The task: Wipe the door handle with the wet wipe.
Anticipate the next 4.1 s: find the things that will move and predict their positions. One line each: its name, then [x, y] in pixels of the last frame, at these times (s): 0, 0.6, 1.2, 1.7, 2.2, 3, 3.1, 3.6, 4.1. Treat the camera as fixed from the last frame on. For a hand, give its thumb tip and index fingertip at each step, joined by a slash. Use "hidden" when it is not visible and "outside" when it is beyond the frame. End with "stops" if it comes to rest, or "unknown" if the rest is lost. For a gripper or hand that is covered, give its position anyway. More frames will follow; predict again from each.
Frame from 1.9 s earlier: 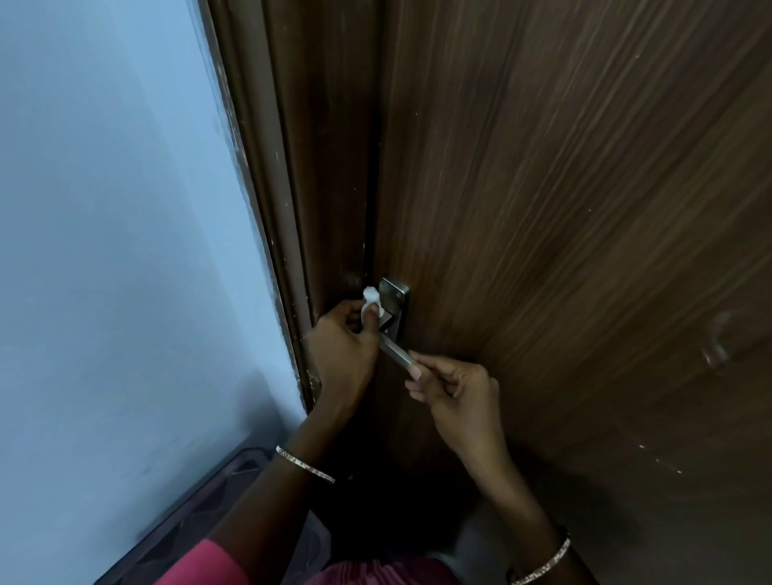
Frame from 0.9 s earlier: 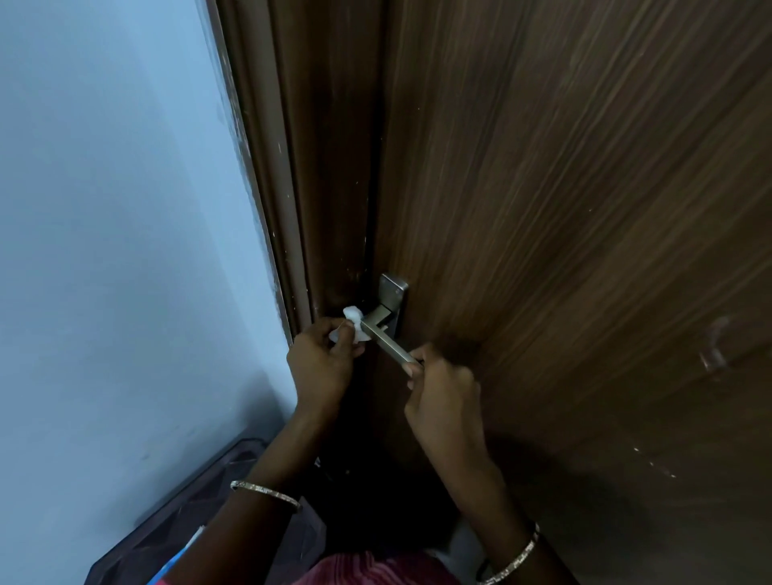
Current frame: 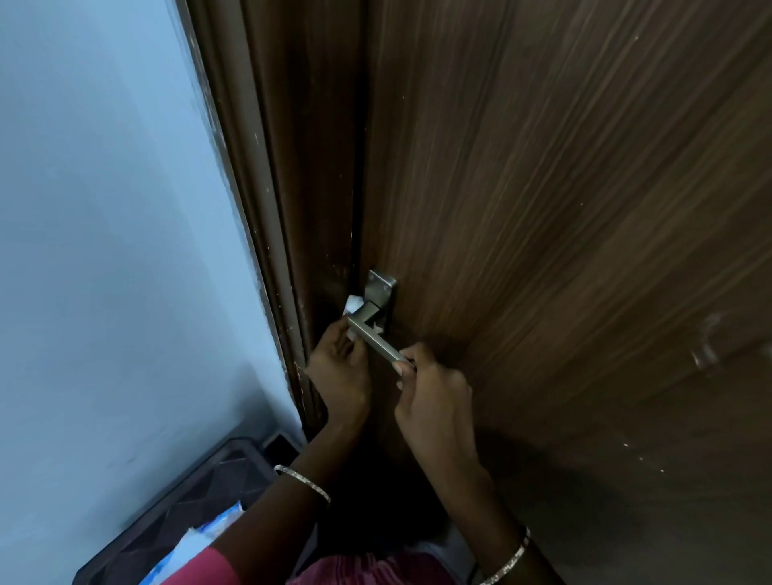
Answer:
white wet wipe: [356, 309] [377, 338] [357, 313] [383, 331] [367, 333] [355, 314] [354, 313] [360, 335] [341, 321]
left hand: [356, 330]/[357, 318] [371, 338]/[381, 338] [367, 328]/[366, 319] [386, 334]/[377, 324] [364, 341]/[367, 329] [360, 329]/[358, 317] [360, 327]/[358, 316] [373, 344]/[380, 340] [347, 333]/[352, 325]

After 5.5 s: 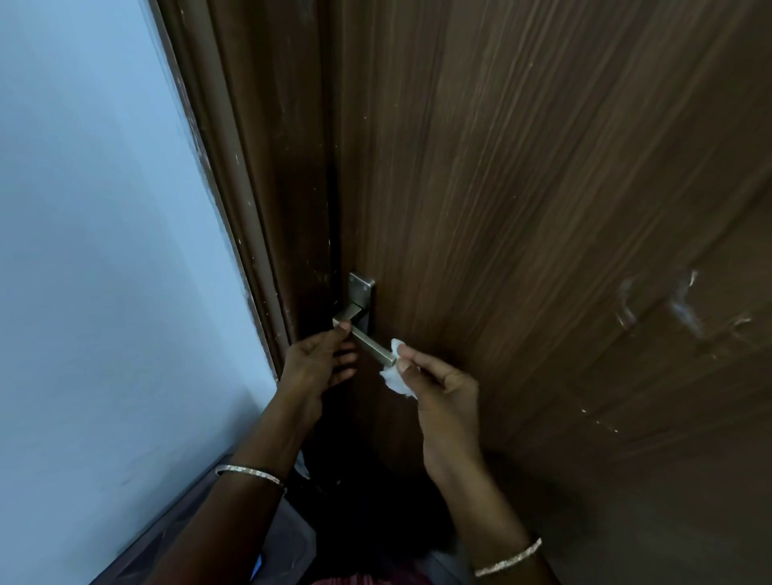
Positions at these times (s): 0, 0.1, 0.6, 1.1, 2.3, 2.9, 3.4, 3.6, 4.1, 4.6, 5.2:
white wet wipe: [397, 373] [391, 347] [350, 322] [348, 321] [366, 312] [361, 326] [357, 338] [358, 348] [382, 354] stops
left hand: [346, 321]/[353, 333] [349, 320]/[355, 333] [333, 329]/[350, 336] [340, 350]/[346, 323] [344, 318]/[344, 324] [341, 320]/[341, 327] [337, 323]/[342, 328] [338, 321]/[339, 329] [331, 327]/[346, 334] [365, 362]/[378, 362] [389, 372]/[385, 316]
right hand: [401, 363]/[399, 346] [393, 354]/[392, 329] [352, 328]/[342, 316] [349, 331]/[338, 316] [371, 319]/[369, 308] [383, 331]/[360, 333] [382, 337]/[369, 338] [368, 345]/[355, 349] [385, 369]/[372, 353] [392, 377]/[385, 346] [397, 358]/[395, 343]

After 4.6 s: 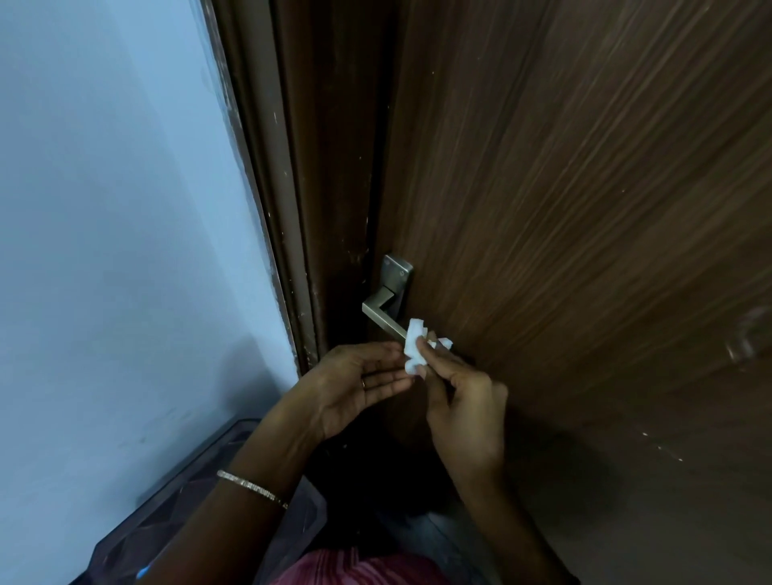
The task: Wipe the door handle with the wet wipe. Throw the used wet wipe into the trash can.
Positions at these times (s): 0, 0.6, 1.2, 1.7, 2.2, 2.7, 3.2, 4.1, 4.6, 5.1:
white wet wipe: [419, 345] [421, 346] [422, 345] [366, 298] [387, 285] [412, 278] [394, 266] [411, 399] outside outside
left hand: [397, 354]/[409, 353] [426, 369]/[425, 309] [396, 351]/[407, 337] [356, 323]/[364, 312] [363, 284]/[364, 273] [398, 279]/[392, 269] [376, 260]/[379, 244] [393, 388]/[391, 364] outside outside
right hand: [426, 372]/[421, 340] [433, 352]/[431, 336] [439, 366]/[442, 333] [430, 363]/[424, 338] [427, 361]/[423, 343] [417, 366]/[422, 343] [416, 370]/[423, 344] [421, 430]/[429, 396] outside outside

